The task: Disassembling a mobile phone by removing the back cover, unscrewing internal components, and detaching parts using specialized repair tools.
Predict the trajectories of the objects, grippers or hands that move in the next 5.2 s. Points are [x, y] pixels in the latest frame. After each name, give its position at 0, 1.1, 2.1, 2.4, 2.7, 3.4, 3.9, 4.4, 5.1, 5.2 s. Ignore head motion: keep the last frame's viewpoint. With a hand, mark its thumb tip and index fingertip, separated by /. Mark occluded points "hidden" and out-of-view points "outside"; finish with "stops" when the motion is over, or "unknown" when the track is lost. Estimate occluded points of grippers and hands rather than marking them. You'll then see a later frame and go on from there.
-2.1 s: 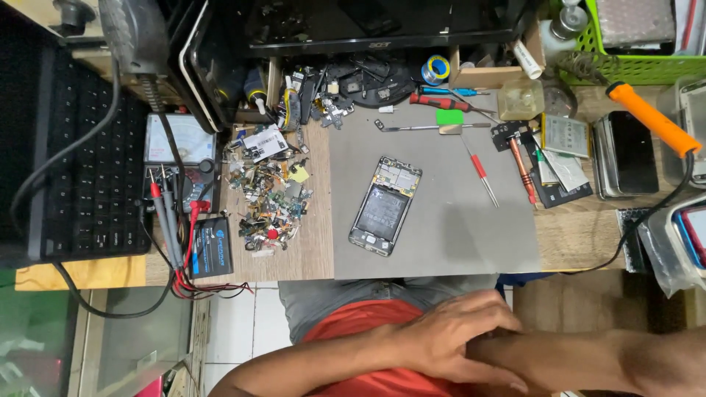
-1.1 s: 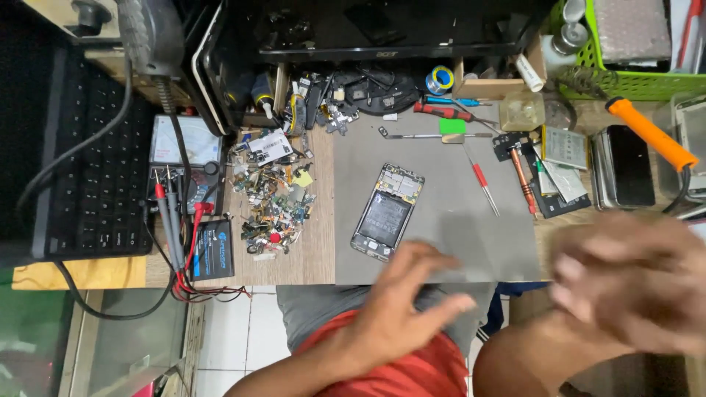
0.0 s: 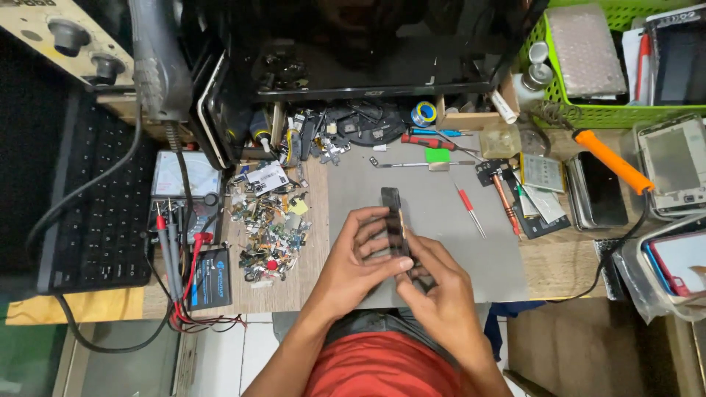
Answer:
black smartphone without back cover: [396, 232] [395, 234] [396, 234] [398, 233] [399, 233] [399, 233] [408, 231] [417, 226] stops
left hand: [406, 261]/[390, 216] [413, 266]/[384, 188] [417, 266]/[385, 187] [418, 265]/[390, 188] [419, 264]/[392, 188] [420, 264]/[393, 188] [430, 261]/[405, 187] [434, 258]/[419, 189] stops
right hand: [403, 273]/[403, 228] [410, 247]/[412, 236] [414, 248]/[412, 236] [416, 246]/[417, 236] [418, 247]/[420, 235] [420, 248]/[420, 234] [428, 241]/[428, 231] [435, 234]/[438, 226] stops

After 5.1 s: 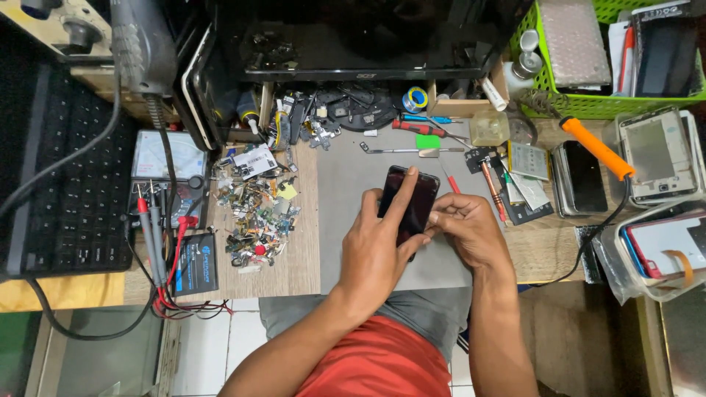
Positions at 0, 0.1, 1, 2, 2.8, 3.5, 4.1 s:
black smartphone without back cover: [407, 212] [407, 212] [406, 212] [406, 212] [402, 211] [381, 246] [368, 260]
left hand: [425, 242]/[412, 172] [425, 242]/[412, 172] [425, 242]/[411, 173] [424, 242]/[410, 173] [423, 241]/[403, 168] [399, 281]/[386, 195] [386, 283]/[376, 199]
right hand: [423, 218]/[426, 211] [424, 218]/[426, 211] [424, 218]/[425, 211] [423, 217]/[426, 211] [421, 217]/[421, 209] [405, 242]/[398, 248] [394, 264]/[386, 263]

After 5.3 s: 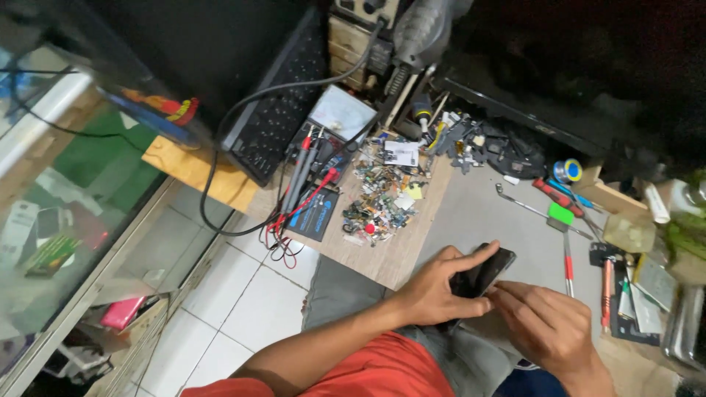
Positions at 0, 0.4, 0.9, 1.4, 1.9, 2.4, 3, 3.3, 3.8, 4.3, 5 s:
black smartphone without back cover: [472, 282] [477, 285] [479, 286] [487, 287] [488, 286] [485, 289] [482, 285] [486, 285] [482, 284] stops
left hand: [488, 304]/[496, 242] [485, 307]/[496, 246] [481, 306]/[493, 246] [481, 296]/[490, 242] [481, 292]/[484, 237] [488, 303]/[494, 245] [483, 306]/[493, 245] [485, 304]/[495, 243] [490, 307]/[499, 244] stops
right hand: [496, 304]/[494, 294] [512, 297]/[499, 297] [514, 305]/[499, 299] [521, 307]/[511, 297] [530, 305]/[517, 299] [519, 312]/[509, 301] [516, 304]/[505, 302] [518, 301]/[508, 302] [509, 316]/[502, 299] [505, 309]/[500, 294] [509, 313]/[501, 296]

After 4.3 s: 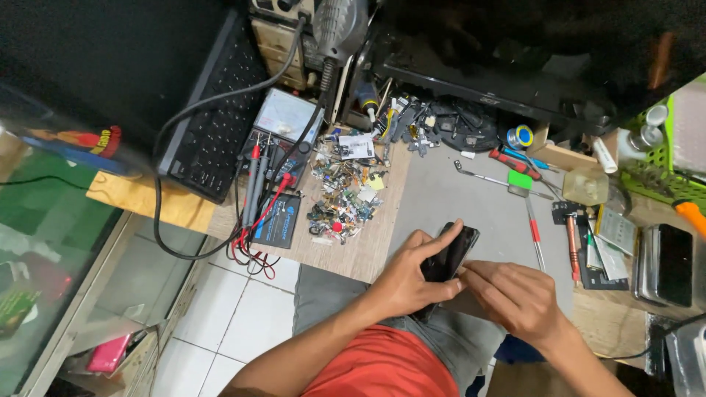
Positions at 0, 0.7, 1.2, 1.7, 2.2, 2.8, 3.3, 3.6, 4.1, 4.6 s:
right hand: [471, 287]/[465, 274] [475, 291]/[466, 276] [471, 286]/[468, 275] [470, 285]/[466, 273] [473, 281]/[468, 282] [475, 280]/[463, 280] [469, 270]/[467, 282] stops

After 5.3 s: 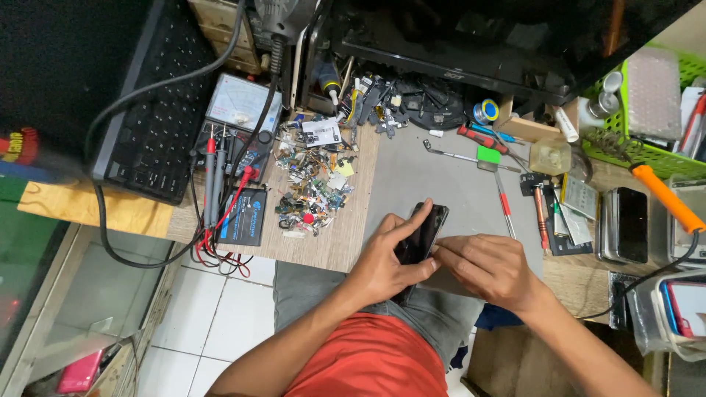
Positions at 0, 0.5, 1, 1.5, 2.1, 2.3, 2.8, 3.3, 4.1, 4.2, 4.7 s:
black smartphone without back cover: [417, 247] [417, 246] [417, 246] [417, 246] [417, 246] [418, 247] [416, 245] [414, 235] [425, 240] [428, 230] [439, 240]
left hand: [434, 268]/[426, 203] [434, 267]/[426, 203] [434, 267]/[426, 202] [434, 267]/[426, 203] [435, 269]/[426, 202] [436, 272]/[427, 203] [434, 269]/[425, 202] [411, 231]/[428, 217] [444, 240]/[438, 231] [439, 231]/[433, 224] [441, 243]/[444, 233]
right hand: [443, 258]/[434, 257] [450, 265]/[446, 266] [448, 265]/[438, 260] [450, 270]/[434, 256] [443, 264]/[432, 260] [442, 264]/[434, 263] [439, 260]/[433, 260] [455, 225]/[462, 216] [458, 230]/[468, 210] [465, 229]/[481, 210] [452, 238]/[482, 232]

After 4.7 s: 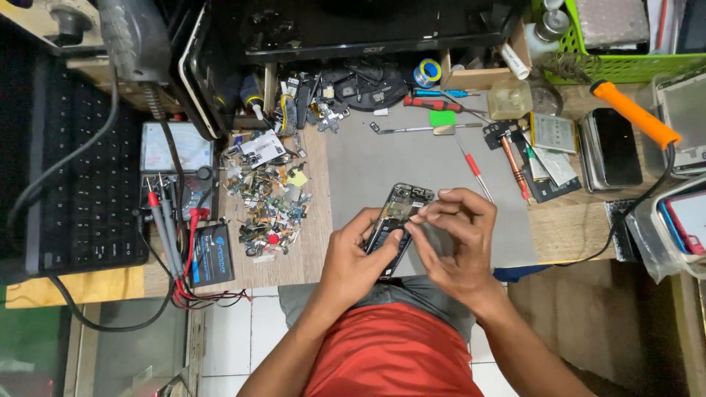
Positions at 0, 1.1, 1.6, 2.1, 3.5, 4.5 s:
black smartphone without back cover: [395, 230] [390, 231] [383, 233] [382, 236] [385, 240] [391, 243]
left hand: [398, 232]/[400, 221] [390, 241]/[398, 224] [360, 226]/[389, 214] [359, 228]/[387, 215] [381, 225]/[383, 227] [392, 227]/[393, 226]
right hand: [410, 224]/[432, 213] [409, 222]/[417, 206] [402, 214]/[392, 182] [402, 214]/[383, 183] [411, 218]/[377, 194] [411, 210]/[381, 193]

